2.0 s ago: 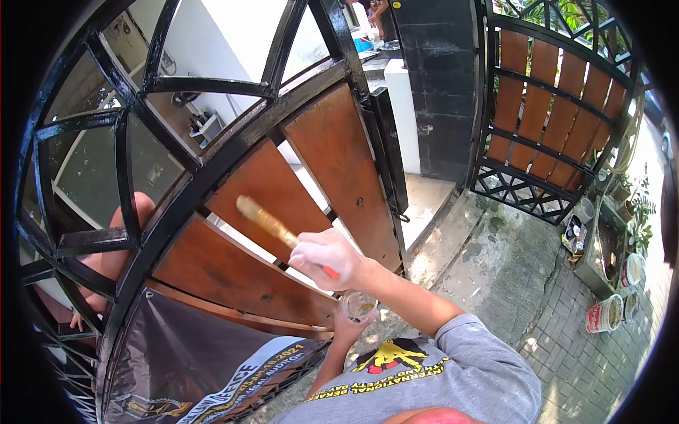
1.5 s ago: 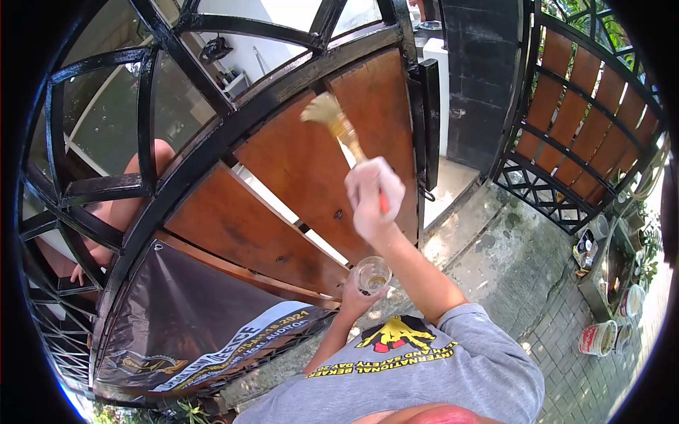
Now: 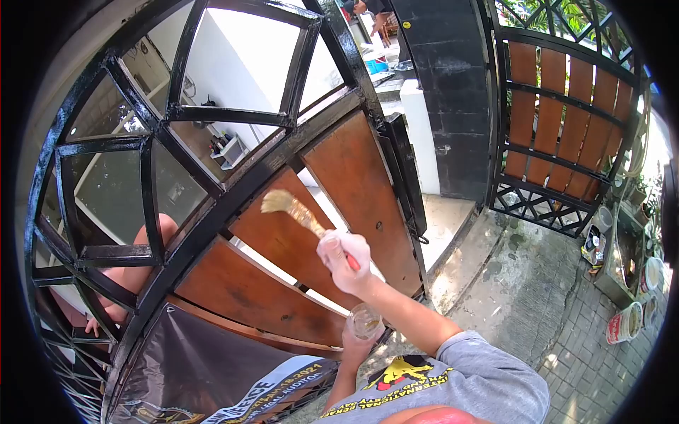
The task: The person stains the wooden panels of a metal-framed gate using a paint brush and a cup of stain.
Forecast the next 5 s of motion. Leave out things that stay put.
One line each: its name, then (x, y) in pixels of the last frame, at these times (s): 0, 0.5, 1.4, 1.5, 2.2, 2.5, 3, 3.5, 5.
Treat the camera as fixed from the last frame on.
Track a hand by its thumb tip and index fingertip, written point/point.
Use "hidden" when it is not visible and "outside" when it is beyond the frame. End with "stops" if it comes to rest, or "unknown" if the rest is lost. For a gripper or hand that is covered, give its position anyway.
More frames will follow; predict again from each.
paint brush with red-tipped handle: (315, 228) (329, 233) (334, 238) (317, 228) (307, 240) (319, 257) (296, 255) (294, 267) (345, 304)
clear plastic cup of stain: (365, 321) (368, 327) (370, 327) (375, 324) (371, 324) (365, 327) (362, 323) (350, 329) (355, 332)
left hand: (384, 330)/(363, 311) (384, 336)/(364, 319) (385, 335)/(366, 320) (389, 333)/(369, 316) (384, 334)/(364, 316) (378, 336)/(357, 318) (376, 332)/(354, 315) (365, 336)/(344, 321) (372, 338)/(351, 321)
right hand: (327, 241)/(324, 256) (338, 244)/(334, 260) (357, 247)/(354, 270) (333, 233)/(332, 256) (318, 277)/(322, 266) (324, 291)/(340, 285) (299, 298)/(317, 286) (308, 315)/(322, 299) (353, 324)/(361, 317)

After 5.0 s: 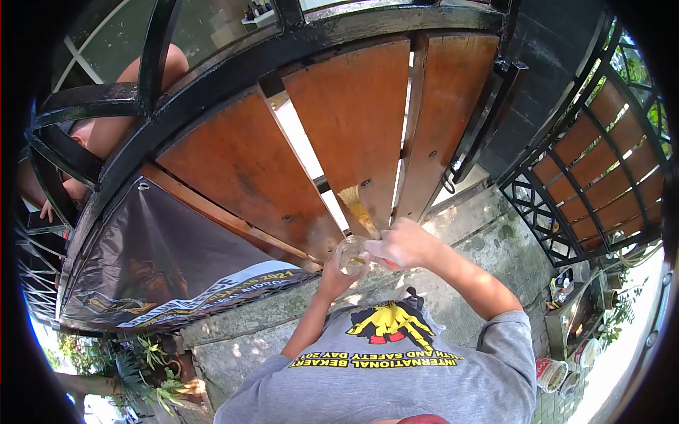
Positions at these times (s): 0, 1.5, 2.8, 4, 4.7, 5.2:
paint brush with red-tipped handle: (369, 227) (392, 210) (406, 236) (501, 233) (455, 277) (426, 263)
clear plastic cup of stain: (353, 257) (362, 260) (361, 250) (435, 252) (418, 272) (389, 292)
left hand: (369, 270)/(353, 242) (375, 273)/(358, 247) (376, 263)/(363, 239) (441, 270)/(430, 242) (424, 291)/(409, 249) (396, 310)/(370, 266)
right hand: (370, 254)/(383, 249) (389, 243)/(401, 238) (402, 258)/(403, 259) (507, 239)/(499, 240) (469, 274)/(465, 277) (428, 274)/(418, 270)

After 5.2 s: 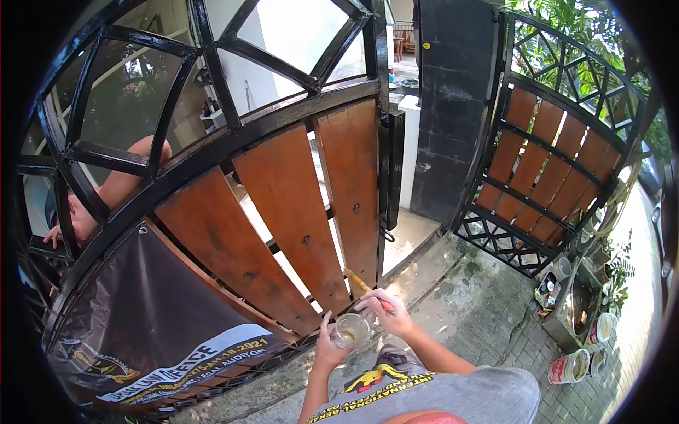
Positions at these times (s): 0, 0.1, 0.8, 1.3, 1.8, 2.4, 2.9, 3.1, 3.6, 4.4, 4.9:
paint brush with red-tipped handle: (367, 290) (381, 289) (363, 301) (359, 283) (363, 289) (371, 290) (380, 289) (381, 288) (378, 287) (357, 291) (341, 307)
clear plastic cup of stain: (350, 332) (346, 329) (355, 356) (355, 365) (359, 366) (371, 362) (378, 361) (379, 360) (377, 359) (377, 360) (359, 366)
left hand: (360, 346)/(328, 312) (361, 345)/(330, 305) (352, 387)/(355, 307) (355, 394)/(338, 307) (361, 394)/(341, 308) (373, 390)/(349, 305) (378, 388)/(355, 302) (378, 387)/(357, 300) (375, 388)/(356, 301) (370, 384)/(359, 311) (358, 386)/(338, 313)
right hand: (371, 298)/(363, 299) (379, 295)/(374, 300) (353, 329)/(372, 324) (341, 312)/(365, 304) (343, 327)/(366, 314) (353, 324)/(379, 317) (361, 323)/(388, 316) (361, 322)/(386, 313) (357, 322)/(379, 308) (340, 324)/(362, 306) (333, 333)/(350, 313)

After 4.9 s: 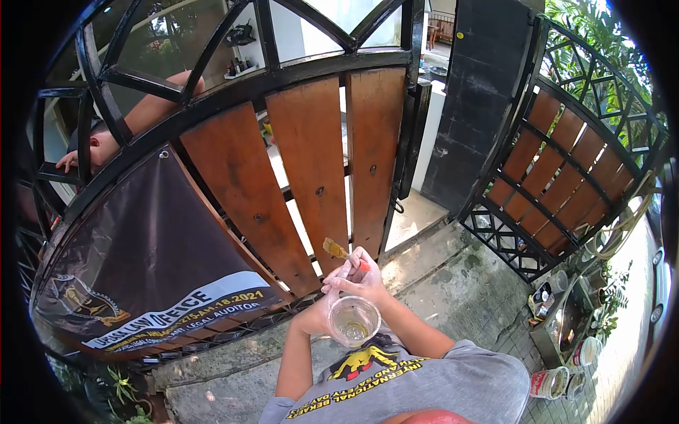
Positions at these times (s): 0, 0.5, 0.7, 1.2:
paint brush with red-tipped handle: (347, 257) (332, 268) (324, 272) (370, 255)
clear plastic cup of stain: (354, 322) (352, 326) (343, 331) (330, 316)
left hand: (350, 343)/(342, 266) (350, 348)/(335, 279) (344, 351)/(330, 277) (336, 339)/(313, 277)
right hand: (334, 282)/(354, 265) (319, 283)/(337, 272) (322, 293)/(333, 276) (386, 249)/(373, 261)

